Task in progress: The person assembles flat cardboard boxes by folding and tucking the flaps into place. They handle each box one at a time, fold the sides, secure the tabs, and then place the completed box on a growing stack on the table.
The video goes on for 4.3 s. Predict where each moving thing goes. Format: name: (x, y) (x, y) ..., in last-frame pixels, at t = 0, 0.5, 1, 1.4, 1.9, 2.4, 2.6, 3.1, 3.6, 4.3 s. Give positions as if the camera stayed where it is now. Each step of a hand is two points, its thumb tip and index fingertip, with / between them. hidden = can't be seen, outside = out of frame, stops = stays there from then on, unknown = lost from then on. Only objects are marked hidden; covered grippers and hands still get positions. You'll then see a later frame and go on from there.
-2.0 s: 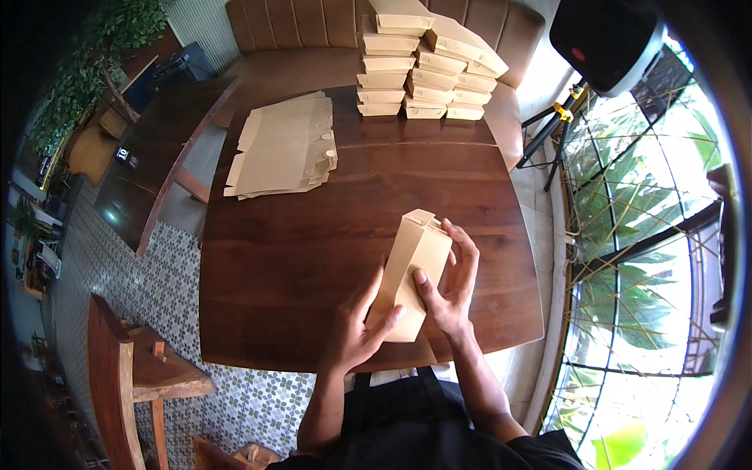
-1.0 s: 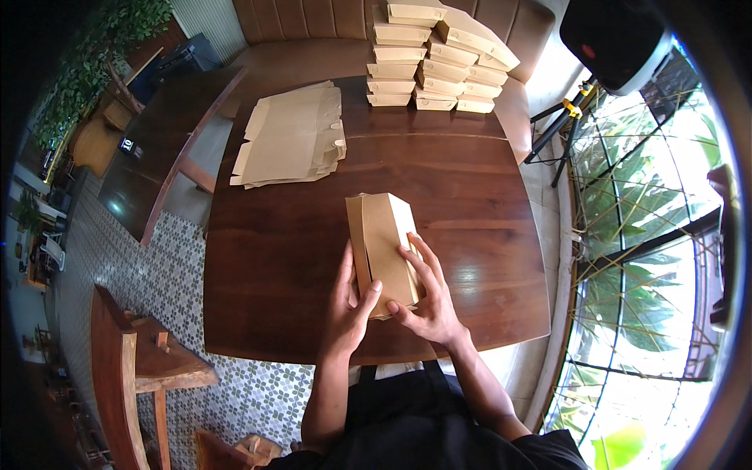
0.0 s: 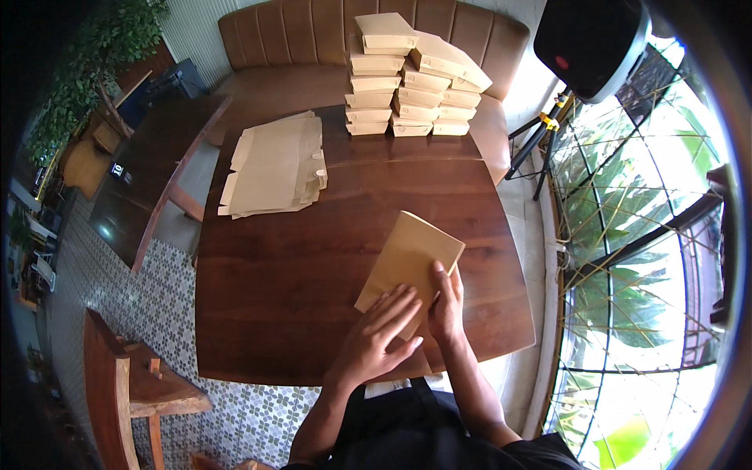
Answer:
folded cardboard box: (409, 268) (403, 298) (386, 267) (482, 43) (422, 19) (407, 17) (403, 18) (392, 16) (381, 13) (381, 13)
left hand: (410, 331)/(411, 290) (382, 307)/(374, 286) (325, 244)/(337, 234) (331, 242)/(344, 236) (335, 241)/(349, 237) (332, 240)/(349, 238) (331, 239)/(350, 238) (334, 240)/(350, 238) (334, 244)/(351, 256) (318, 236)/(338, 231)
right hand: (438, 267)/(431, 255) (444, 256)/(429, 253) (428, 275)/(421, 250) (504, 66)/(511, 73) (435, 23)/(442, 36) (417, 18)/(453, 37) (411, 20)/(442, 39) (411, 24)/(428, 32) (312, 194)/(302, 165) (310, 205)/(302, 197)

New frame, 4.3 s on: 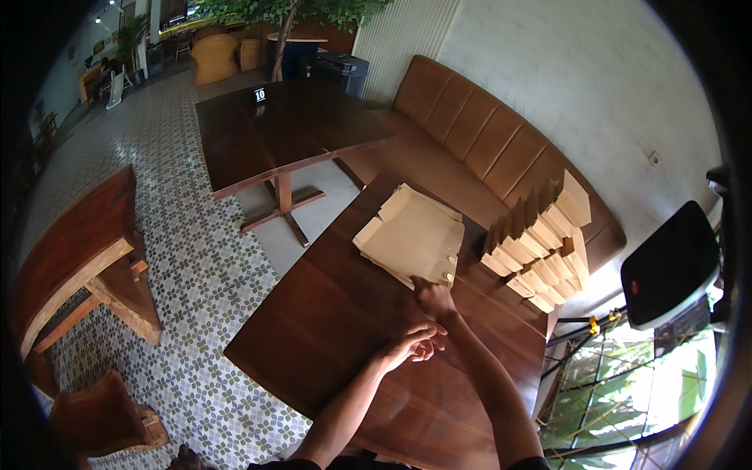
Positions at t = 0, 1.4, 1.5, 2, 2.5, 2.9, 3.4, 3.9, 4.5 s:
flat cardboard box blank: (411, 236) (432, 358) (437, 361) (423, 360) (424, 360) (422, 360) (420, 368) stops
pile of flat cardboard blanks: (411, 240) (411, 240) (411, 240) (411, 240) (411, 240) (411, 240) (411, 240) (411, 240) (425, 231)
left hand: (431, 328)/(443, 333) (404, 326)/(401, 308) (409, 325)/(406, 302) (460, 329)/(465, 311) (462, 334)/(467, 323) (465, 331)/(466, 319) (464, 336)/(462, 327) (446, 296)/(448, 278) (415, 240)/(425, 228)
right hand: (416, 289)/(413, 277) (461, 406)/(463, 401) (477, 394)/(481, 388) (465, 345)/(470, 340) (442, 354)/(459, 330) (441, 370)/(459, 347) (435, 389)/(457, 363) (446, 372)/(465, 353) (442, 371)/(462, 351)

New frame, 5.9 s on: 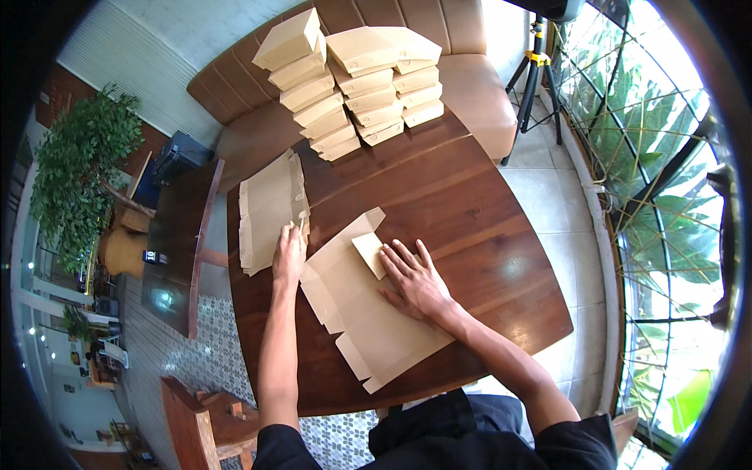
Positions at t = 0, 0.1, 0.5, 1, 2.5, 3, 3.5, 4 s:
flat cardboard box blank: (368, 301) (368, 301) (369, 301) hidden (367, 303) (375, 302) (383, 301) (394, 291)
pile of flat cardboard blanks: (271, 209) (271, 208) (269, 209) (264, 206) (248, 200) (271, 212) stops
left hand: (299, 237)/(296, 226) (289, 234)/(289, 217) (303, 245)/(296, 232) (279, 233)/(277, 227) (242, 234)/(241, 229) (287, 239)/(288, 233) (361, 269)/(347, 251) (365, 267)/(351, 249)

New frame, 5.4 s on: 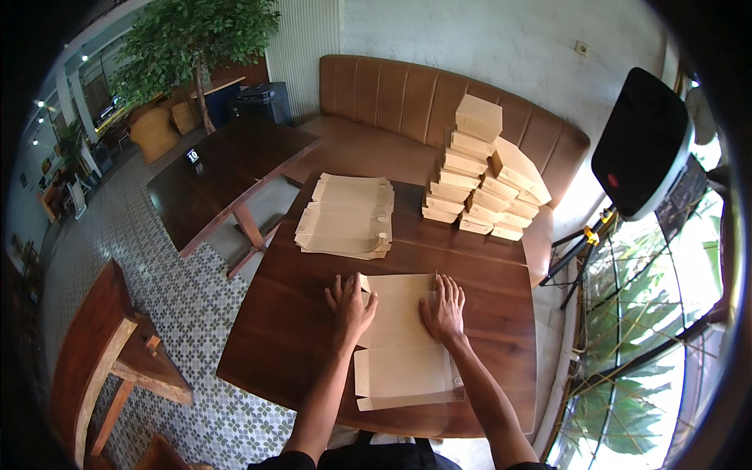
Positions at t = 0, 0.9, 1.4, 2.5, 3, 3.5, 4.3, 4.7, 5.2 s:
flat cardboard box blank: (402, 341) (411, 341) (415, 344) (421, 343) (415, 338) (409, 338) (401, 336) (395, 338) (403, 334)
left hand: (374, 294)/(356, 276) (365, 313)/(346, 296) (410, 332)/(395, 307) (382, 346)/(374, 332) (374, 339)/(353, 321) (368, 339)/(355, 328) (390, 359)/(377, 333) (346, 363)/(337, 356) (362, 370)/(362, 356)
right hand: (422, 301)/(440, 277) (471, 312)/(481, 302) (421, 341)/(443, 311) (461, 357)/(466, 346) (454, 349)/(467, 332) (451, 344)/(457, 334) (421, 363)/(429, 339) (436, 368)/(437, 354) (385, 379)/(386, 363)

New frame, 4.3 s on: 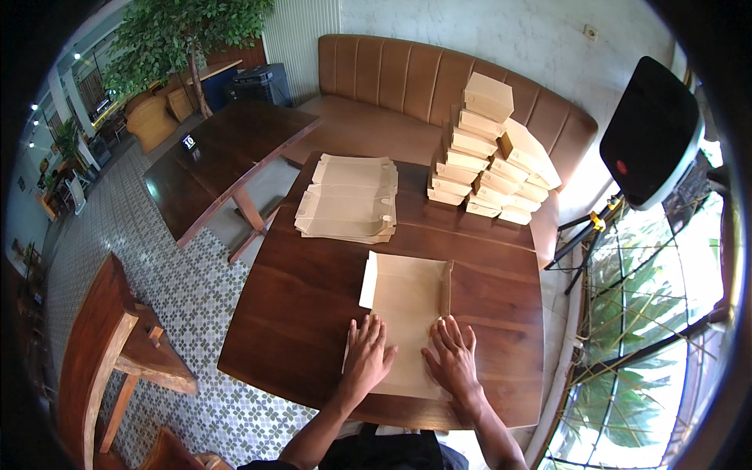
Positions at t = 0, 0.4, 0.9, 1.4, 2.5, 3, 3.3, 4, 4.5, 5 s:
left hand: (395, 348)/(382, 321) (350, 353)/(341, 345) (367, 360)/(366, 346) (353, 365)/(349, 363) (351, 364)/(354, 368) (358, 365)/(361, 368) (366, 366)/(364, 366) (363, 370)/(360, 369) (362, 370)/(357, 374) (364, 370)/(358, 375)
right hand: (427, 352)/(435, 327) (443, 359)/(444, 344) (390, 370)/(391, 353) (355, 395)/(355, 381) (371, 363)/(375, 364) (367, 367)/(372, 367) (369, 367)/(374, 367) (369, 370)/(371, 366) stops

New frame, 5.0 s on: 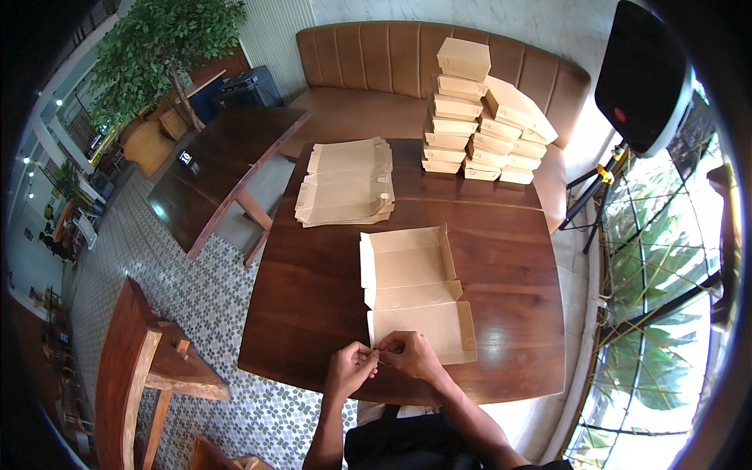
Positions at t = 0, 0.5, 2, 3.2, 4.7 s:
flat cardboard box blank: (414, 295) (414, 293) (413, 291) (388, 310) (362, 321)
left hand: (379, 351)/(374, 357) (378, 350)/(371, 353) (471, 331)/(446, 337) (451, 339)/(448, 342) (428, 359)/(423, 355)
right hand: (381, 352)/(382, 346) (382, 350)/(382, 344) (467, 354)/(469, 354) (460, 352)/(462, 345) (445, 341)/(449, 342)

